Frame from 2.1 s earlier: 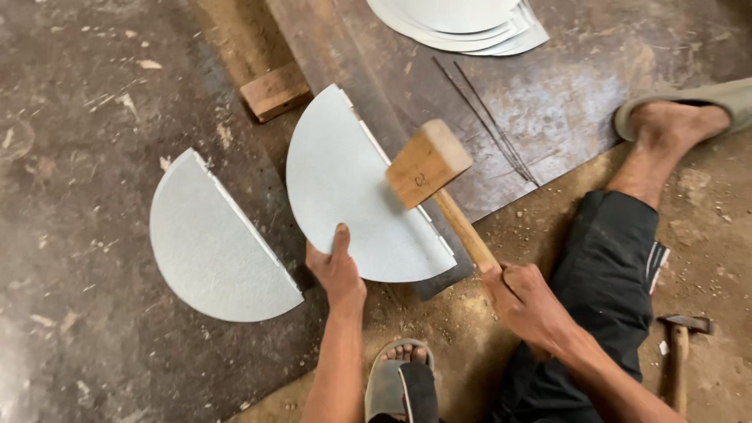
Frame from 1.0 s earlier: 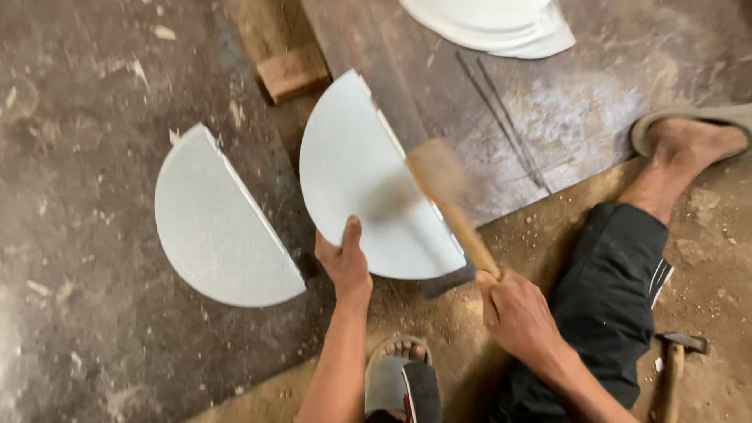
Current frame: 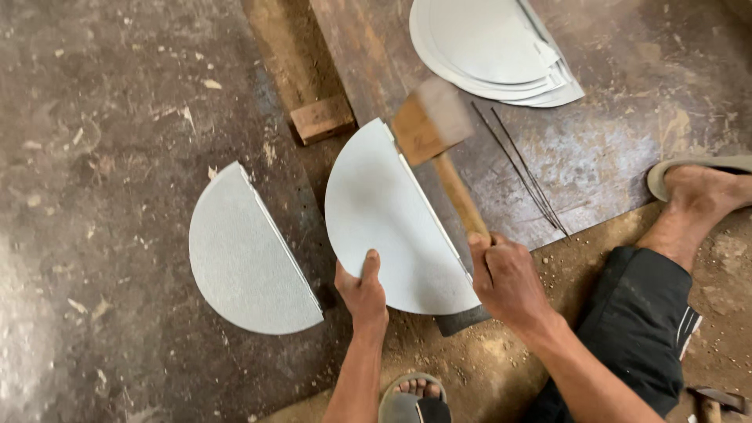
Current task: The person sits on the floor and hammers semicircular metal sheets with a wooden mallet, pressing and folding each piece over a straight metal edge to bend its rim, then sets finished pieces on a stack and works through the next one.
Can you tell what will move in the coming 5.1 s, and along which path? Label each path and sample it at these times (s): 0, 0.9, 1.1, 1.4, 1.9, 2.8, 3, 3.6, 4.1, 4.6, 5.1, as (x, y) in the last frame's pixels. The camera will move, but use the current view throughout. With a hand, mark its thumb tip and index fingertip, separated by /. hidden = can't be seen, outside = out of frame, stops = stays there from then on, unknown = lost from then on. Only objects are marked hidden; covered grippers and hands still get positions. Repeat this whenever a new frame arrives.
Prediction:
wooden mallet: (442, 155) (482, 309) (499, 342) (522, 342) (481, 310) (475, 268) (464, 288) (476, 269) (475, 224) (439, 211) (454, 186)
semicircular metal sheet: (389, 229) (413, 192) (417, 193) (418, 200) (417, 196) (424, 212) (422, 211) (431, 215) (430, 216) (417, 214) (417, 206)
left hand: (373, 256)/(361, 240) (430, 210)/(390, 158) (425, 214)/(392, 160) (416, 219)/(386, 166) (414, 219)/(383, 170) (427, 236)/(394, 184) (427, 236)/(394, 186) (437, 231)/(399, 189) (425, 237)/(395, 187) stops
right hand: (471, 239)/(480, 265) (510, 388)/(522, 416) (520, 411)/(510, 417) (529, 412)/(515, 403) (506, 400)/(507, 414) (499, 364)/(502, 386) (502, 373)/(501, 389) (492, 344)/(492, 362) (485, 312)/(483, 332) (461, 286)/(466, 313) (467, 263)/(463, 284)

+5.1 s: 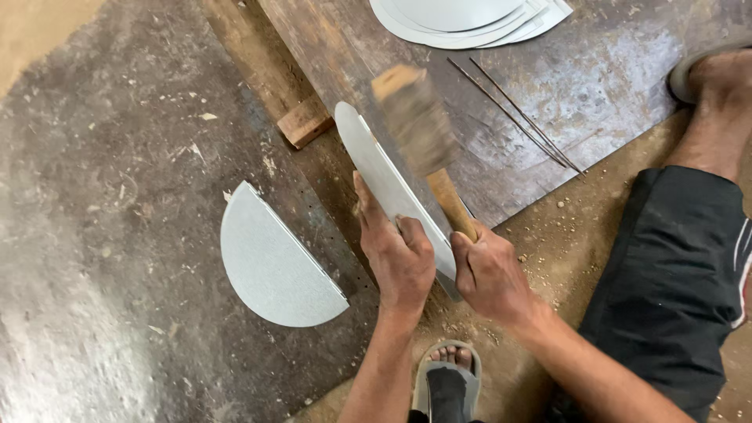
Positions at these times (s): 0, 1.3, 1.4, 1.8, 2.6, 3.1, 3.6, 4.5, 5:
wooden mallet: (430, 155) (362, 120) (370, 117) (345, 122) (375, 131) (362, 107) (363, 90) (503, 220) (512, 239)
semicircular metal sheet: (387, 186) (392, 196) (385, 194) (382, 201) (377, 193) (377, 188) (378, 185) (385, 207) (384, 202)
left hand: (399, 217)/(358, 173) (397, 222)/(352, 176) (393, 219)/(345, 175) (391, 223)/(344, 184) (379, 215)/(332, 170) (384, 208)/(331, 159) (387, 209)/(339, 159) (379, 244)/(355, 224) (345, 249)/(357, 212)
right hand: (455, 228)/(462, 249) (410, 189)/(431, 217) (412, 184)/(436, 211) (402, 188)/(432, 214) (416, 190)/(437, 218) (413, 180)/(433, 212) (402, 166)/(425, 199) (542, 295)/(553, 315) (535, 302)/(550, 319)

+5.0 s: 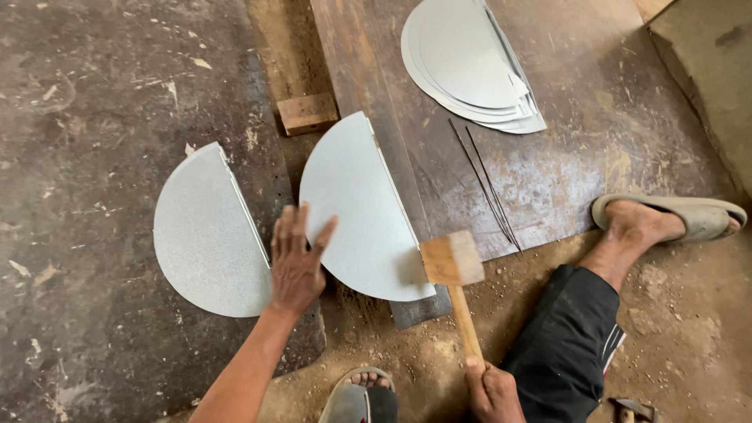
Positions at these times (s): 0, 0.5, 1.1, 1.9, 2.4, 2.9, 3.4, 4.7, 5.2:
wooden mallet: (456, 287) (555, 295) (456, 280) (407, 148) (430, 164) (446, 183) (434, 231) (453, 230) (479, 313)
semicircular metal sheet: (358, 215) (362, 187) (369, 218) (367, 216) (363, 212) (360, 213) (356, 209) (383, 217) (387, 211)
left hand: (301, 249)/(332, 215) (302, 179)/(293, 194) (399, 246)/(367, 178) (400, 247)/(370, 182) (395, 242)/(365, 176) (393, 244)/(363, 179) (389, 241)/(361, 177) (372, 222)/(320, 185) (362, 233)/(360, 211)
right hand: (462, 348)/(468, 367) (523, 371)/(495, 390) (466, 339)/(468, 362) (438, 215)/(446, 249) (444, 234)/(453, 264) (461, 264)/(469, 294) (467, 303)/(475, 322) (430, 274)/(440, 296) (454, 352)/(465, 377)

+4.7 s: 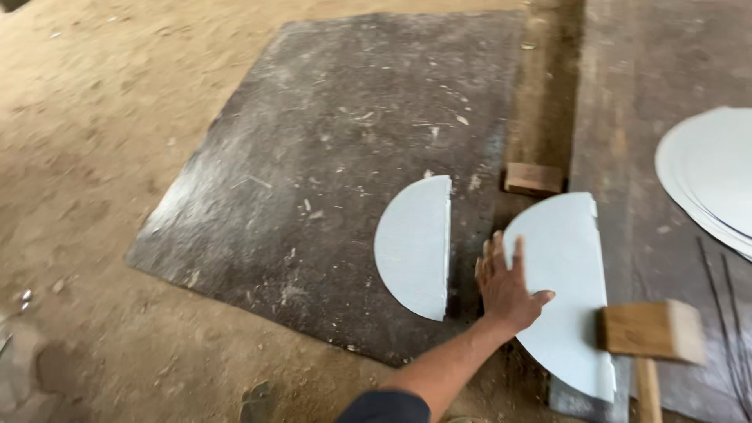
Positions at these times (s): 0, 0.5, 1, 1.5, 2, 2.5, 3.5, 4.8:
wooden mallet: (646, 350) outside outside outside stops
semicircular metal sheet: (562, 294) (569, 290) outside stops
semicircular metal sheet: (416, 247) (416, 247) (416, 247) (416, 247) (416, 247) (416, 247) (436, 235) (548, 292)
thin metal wire: (740, 329) (740, 329) (740, 329) (740, 329) (734, 310) (727, 419) hidden (605, 319)
left hand: (550, 291)/(516, 234) (537, 293)/(544, 273) (741, 150)/(724, 148) (626, 336)/(637, 315) (628, 333)/(633, 326) (609, 302)/(607, 291) (453, 241)/(441, 248) (590, 318)/(618, 282)
right hand: (592, 380)/(594, 413) outside outside (735, 420)/(749, 420) (744, 350)/(751, 360) outside outside (612, 420)/(621, 417)

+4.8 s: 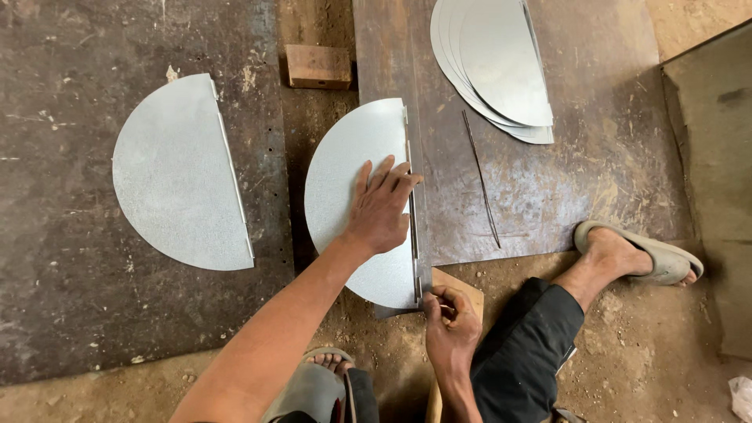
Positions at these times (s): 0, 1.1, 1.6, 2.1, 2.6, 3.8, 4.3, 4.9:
wooden mallet: (456, 296) (456, 296) (456, 296) (456, 296) (455, 319) (465, 332) (474, 336) (471, 327)
thin metal wire: (412, 211) (422, 204) (424, 202) (422, 192) (416, 201) stops
left hand: (402, 217)/(418, 177) (411, 227)/(426, 195) (416, 237)/(429, 201) (419, 247)/(430, 211) (418, 248)/(426, 226) (415, 259)/(424, 221) stops
right hand: (430, 296)/(435, 289) (429, 253)/(433, 250) (430, 261)/(433, 259) (468, 301)/(479, 294) (455, 356)/(436, 370) (463, 399)/(455, 420) (461, 393)/(457, 417) (460, 397)/outside

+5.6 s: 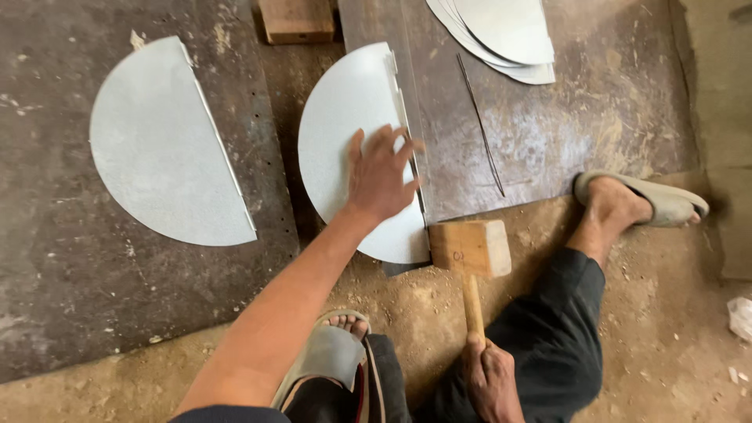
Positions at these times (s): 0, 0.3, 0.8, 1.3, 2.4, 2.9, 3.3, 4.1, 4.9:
wooden mallet: (469, 270) (477, 264) (436, 49) (406, 50) (438, 42) (413, 55) (421, 66) (472, 112) (483, 198)
semicircular metal sheet: (362, 156) (364, 155) (368, 171) (369, 169) (369, 170) (369, 168) (365, 171) (363, 165) (364, 161)
left hand: (423, 182)/(422, 147) (418, 133)/(400, 108) (408, 142)/(398, 119) (414, 138)/(400, 111) (415, 138)/(400, 114) (411, 138)/(397, 110) (336, 188)/(297, 186) (342, 188)/(336, 172) (346, 185)/(340, 166)
right hand: (472, 333)/(468, 358) (481, 330)/(466, 359) (451, 167)/(442, 200) (436, 148)/(443, 181) (448, 146)/(444, 184) (437, 138)/(446, 170) (427, 145)/(432, 175) (453, 209)/(450, 240) (462, 284)/(459, 311)

